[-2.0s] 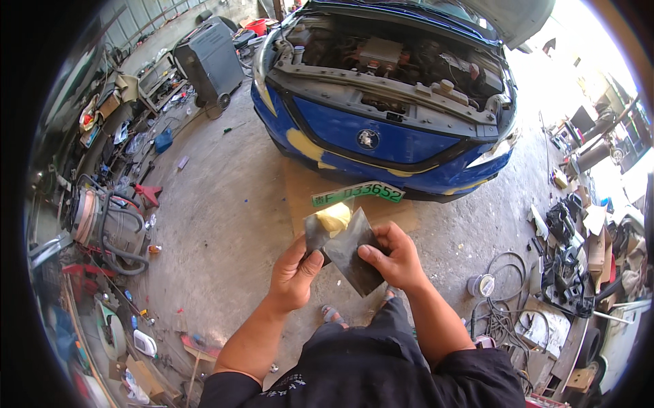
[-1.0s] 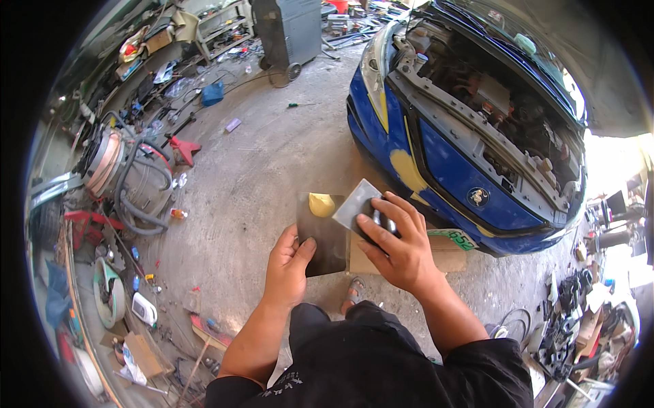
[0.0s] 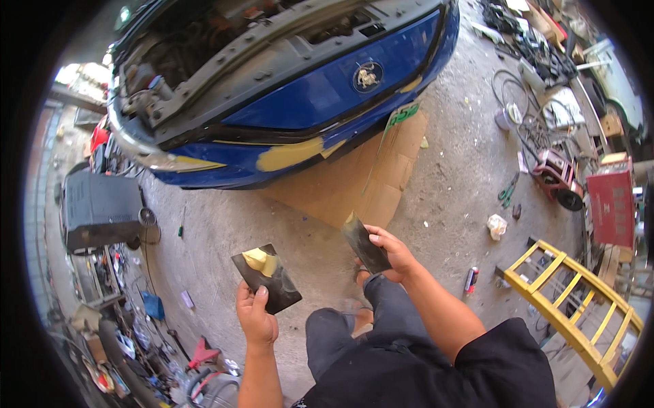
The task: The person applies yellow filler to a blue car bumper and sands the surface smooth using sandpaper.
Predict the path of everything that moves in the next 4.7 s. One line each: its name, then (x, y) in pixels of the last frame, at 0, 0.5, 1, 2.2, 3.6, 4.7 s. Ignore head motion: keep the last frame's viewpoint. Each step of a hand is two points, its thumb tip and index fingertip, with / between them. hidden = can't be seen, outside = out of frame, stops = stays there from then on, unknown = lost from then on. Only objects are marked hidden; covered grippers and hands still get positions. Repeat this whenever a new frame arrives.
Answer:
metal plate with yellow filler: (267, 278) (306, 224) (329, 199) stops
dark metal putty scraper: (365, 244) (343, 182) (337, 172) (326, 164) (328, 163) (333, 167)
left hand: (264, 290)/(259, 273) (302, 229)/(302, 220) (321, 201)/(325, 193) (321, 196)/(327, 190) stops
right hand: (371, 239)/(358, 230) (340, 193)/(342, 180) (335, 183)/(334, 172) (327, 177)/(325, 166) (330, 175)/(327, 164) (338, 179)/(331, 169)

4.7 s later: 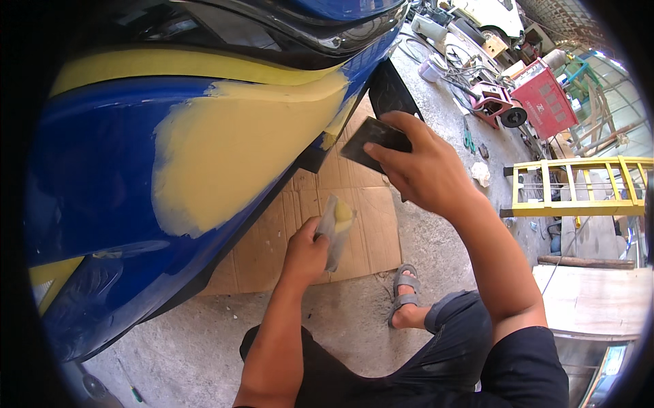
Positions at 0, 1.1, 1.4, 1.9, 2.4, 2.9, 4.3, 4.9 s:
metal plate with yellow filler: (335, 232) (330, 240) (327, 240) (325, 240) (323, 241) (323, 241) (315, 238) (316, 239)
dark metal putty scraper: (374, 145) (365, 166) (354, 165) (359, 160) (351, 163) (359, 171) (357, 162) (352, 155)
left hand: (324, 237)/(326, 221) (323, 242)/(323, 228) (319, 242)/(320, 227) (318, 244)/(318, 229) (318, 243)/(317, 227) (318, 244)/(317, 228) (309, 245)/(308, 230) (310, 245)/(309, 229)
right hand: (394, 169)/(373, 150) (382, 189)/(361, 161) (373, 186)/(351, 159) (376, 182)/(360, 151) (368, 185)/(352, 156) (373, 191)/(359, 163) (377, 177)/(364, 158) (374, 172)/(360, 152)

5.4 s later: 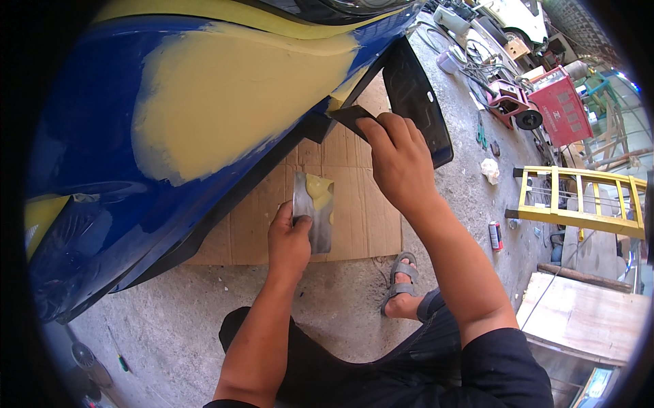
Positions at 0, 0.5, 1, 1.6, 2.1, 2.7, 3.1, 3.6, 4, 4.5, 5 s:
dark metal putty scraper: (354, 122) (355, 128) (359, 117) (354, 222) (370, 173) (367, 108) (360, 101) (365, 105) (370, 96) (360, 91) (417, 133)
left hand: (307, 219)/(307, 200) (308, 217)/(309, 202) (306, 220)/(306, 201) (308, 216)/(310, 196) (297, 215)/(295, 195) (296, 213)/(295, 198) (297, 214)/(294, 199) (300, 213)/(297, 197) (303, 213)/(299, 197) (302, 211)/(297, 197) (309, 214)/(303, 191)
right hand: (378, 144)/(364, 122) (375, 151)/(363, 126) (380, 140)/(371, 113) (357, 243)/(365, 193) (366, 199)/(382, 156) (396, 103)/(381, 97) (382, 93)/(373, 84) (382, 92)/(373, 86) (389, 88)/(380, 82) (375, 76)/(365, 72) (439, 134)/(433, 106)

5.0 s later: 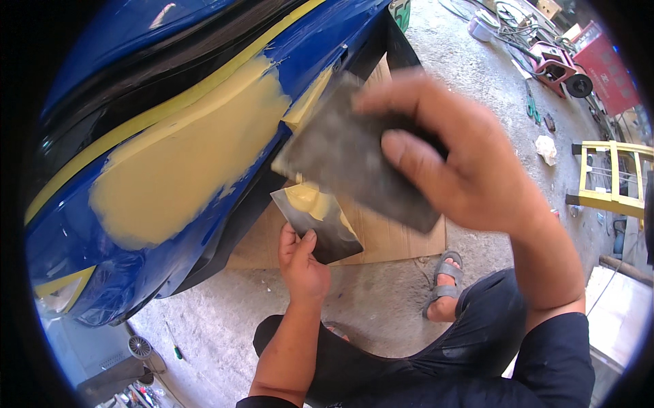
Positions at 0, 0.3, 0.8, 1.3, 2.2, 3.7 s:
metal plate with yellow filler: (317, 222) (315, 216) (304, 216) (312, 233) (315, 233) (302, 221)
dark metal putty scraper: (358, 155) (396, 229) (382, 214) (340, 139) (329, 123) (355, 232)
left hand: (309, 234)/(303, 211) (311, 234)/(304, 210) (304, 237)/(298, 214) (306, 244)/(304, 222) (308, 245)/(306, 224) (299, 243)/(290, 215)
right hand: (400, 146)/(375, 110) (396, 266)/(403, 211) (378, 238)/(379, 197) (335, 168)/(329, 132) (325, 155)/(320, 125) (363, 259)/(350, 232)

